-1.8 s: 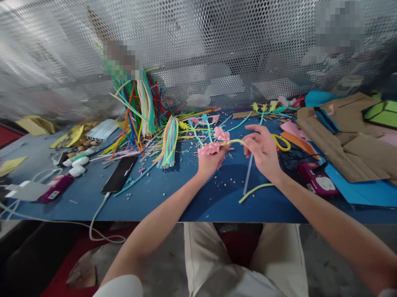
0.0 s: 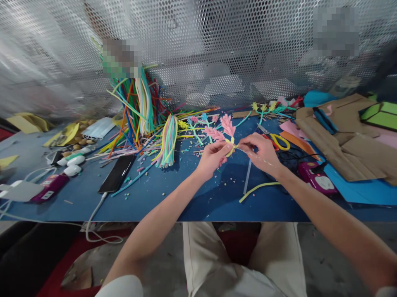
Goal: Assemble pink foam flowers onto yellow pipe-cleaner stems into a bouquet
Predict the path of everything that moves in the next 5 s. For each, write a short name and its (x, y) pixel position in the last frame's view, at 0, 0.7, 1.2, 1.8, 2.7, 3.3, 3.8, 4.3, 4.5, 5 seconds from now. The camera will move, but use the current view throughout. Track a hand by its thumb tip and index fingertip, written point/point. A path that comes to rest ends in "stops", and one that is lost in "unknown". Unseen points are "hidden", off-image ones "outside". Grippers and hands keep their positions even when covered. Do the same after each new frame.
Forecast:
pink flower sprig with yellow stem: (225, 135) (227, 140) (217, 134) (217, 133) (222, 136) (221, 131) (223, 135) (216, 133) (213, 132) (210, 139)
left hand: (234, 145)/(232, 151) (235, 150)/(236, 149) (228, 143)/(229, 144) (230, 144)/(233, 148) (226, 144)/(224, 145) (230, 144)/(230, 147) (230, 147)/(229, 148) (224, 143)/(225, 146) (224, 141)/(224, 143) (228, 142)/(229, 145)
right hand: (238, 147)/(238, 148) (243, 143)/(244, 145) (234, 154)/(230, 151) (235, 150)/(233, 150) (235, 151)/(234, 151) (230, 152)/(231, 157) (241, 143)/(242, 147) (233, 158)/(230, 158) (234, 157)/(230, 156) (240, 151)/(237, 149)

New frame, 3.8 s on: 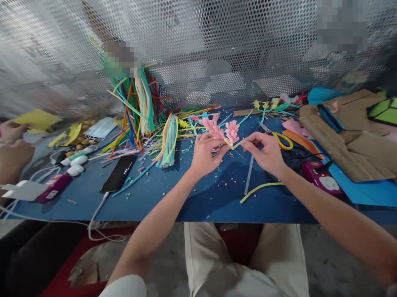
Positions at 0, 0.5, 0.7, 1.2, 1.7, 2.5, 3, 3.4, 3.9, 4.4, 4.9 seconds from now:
pink flower sprig with yellow stem: (223, 134) (216, 133) (212, 132) (210, 139) (209, 139) (219, 147) (213, 134) (217, 137) (208, 135) (214, 140) (220, 139)
left hand: (230, 147)/(230, 148) (224, 143)/(225, 146) (224, 141)/(224, 144) (228, 143)/(229, 145) (227, 143)/(229, 144) (228, 150)/(224, 150) (229, 142)/(230, 148) (232, 147)/(229, 150) (225, 139)/(225, 144) (224, 138)/(228, 148) (237, 151)/(235, 155)
right hand: (242, 143)/(243, 147) (233, 159)/(231, 158) (235, 157)/(231, 156) (240, 151)/(238, 150) (239, 150)/(239, 151) (245, 146)/(246, 145) (232, 151)/(232, 152) (244, 141)/(245, 143) (235, 156)/(231, 153) (240, 154)/(238, 148) (251, 143)/(252, 142)

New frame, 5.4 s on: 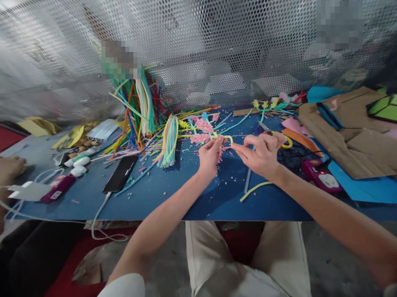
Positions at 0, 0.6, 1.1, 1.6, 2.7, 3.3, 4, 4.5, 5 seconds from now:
pink flower sprig with yellow stem: (210, 134) (215, 135) (208, 133) (217, 141) (207, 135) (207, 138) (223, 140) (217, 140) (219, 134)
left hand: (223, 135)/(224, 141) (232, 146)/(230, 151) (223, 137)/(223, 144) (228, 141)/(226, 156) (224, 138)/(224, 143) (225, 139)/(225, 145) (237, 144)/(231, 154) (234, 148)/(231, 149) (231, 148)/(228, 150)
right hand: (235, 150)/(233, 148) (244, 142)/(244, 142) (241, 146)/(239, 146) (250, 149)/(246, 146) (238, 148)/(232, 144) (238, 141)/(236, 142) (247, 143)/(245, 145) (245, 140)/(242, 151) (238, 159)/(242, 162)

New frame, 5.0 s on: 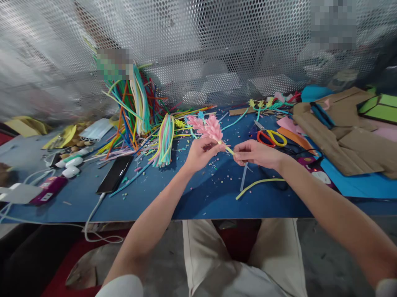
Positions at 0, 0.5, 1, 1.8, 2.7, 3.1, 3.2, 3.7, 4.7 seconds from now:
pink flower sprig with yellow stem: (214, 133) (210, 132) (211, 134) (215, 145) (227, 130) (225, 130) (227, 130) (230, 134) (229, 131)
left hand: (226, 147)/(224, 149) (225, 140)/(224, 149) (226, 146)/(224, 149) (230, 155)/(228, 154) (208, 129)/(216, 133) (225, 143)/(224, 139) (223, 142)/(224, 141) (225, 147)/(226, 148) (234, 148)/(234, 144)
right hand: (233, 157)/(237, 161) (234, 146)/(235, 148) (236, 150)/(242, 160) (232, 158)/(231, 163) (234, 142)/(233, 149) (232, 145)/(230, 151) (230, 146)/(229, 150) (236, 140)/(237, 141) (234, 142)/(234, 141)

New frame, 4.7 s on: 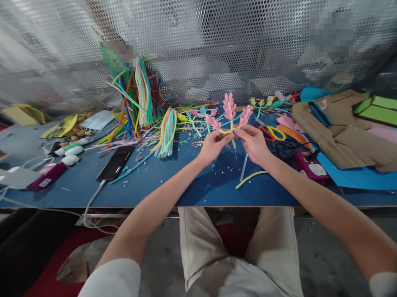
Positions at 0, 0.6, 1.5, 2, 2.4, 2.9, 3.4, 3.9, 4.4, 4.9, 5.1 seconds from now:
pink flower sprig with yellow stem: (231, 120) (240, 116) (246, 113) (251, 114) (254, 113) (260, 109) (254, 113) (260, 119) (262, 123) (259, 120) (259, 120)
long yellow pipe cleaner: hidden hidden hidden (146, 89) (112, 52) (219, 126) (196, 128) (190, 129) (189, 129) (189, 113) (194, 113)
left hand: (236, 137)/(236, 135) (238, 143)/(239, 140) (174, 131)/(170, 130) (155, 97)/(154, 102) (103, 64)/(115, 65) (227, 129)/(229, 129) (219, 132)/(222, 130) (221, 134)/(223, 129) (228, 135)/(230, 135) (222, 127)/(221, 133) (228, 132)/(227, 137)
right hand: (235, 131)/(236, 131) (240, 127)/(240, 130) (247, 121)/(246, 124) (244, 124)/(244, 122) (246, 121)/(243, 119) (248, 121)/(245, 120) (240, 126)/(240, 127) (234, 135)/(237, 132) stops

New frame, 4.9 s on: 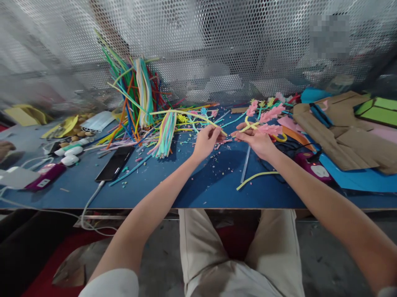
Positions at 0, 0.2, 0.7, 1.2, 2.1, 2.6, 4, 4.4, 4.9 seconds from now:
pink flower sprig with yellow stem: (260, 120) (260, 121) (261, 121) (262, 128) (262, 124) (262, 123) (265, 126) (262, 128) (260, 131)
long yellow pipe cleaner: (189, 113) (195, 113) (192, 126) (187, 100) (225, 82) (216, 85) (217, 85) (215, 85) (192, 80)
left hand: (223, 128)/(222, 134) (229, 133)/(228, 138) (232, 138)/(231, 138) (231, 138)/(231, 135) (235, 148)/(234, 133) (235, 144)/(233, 135) (232, 137)/(231, 140) (231, 138)/(230, 138) (231, 137)/(228, 134)
right hand: (236, 134)/(238, 130) (235, 135)/(237, 132) (234, 135)/(236, 133) (231, 138)/(231, 138) stops

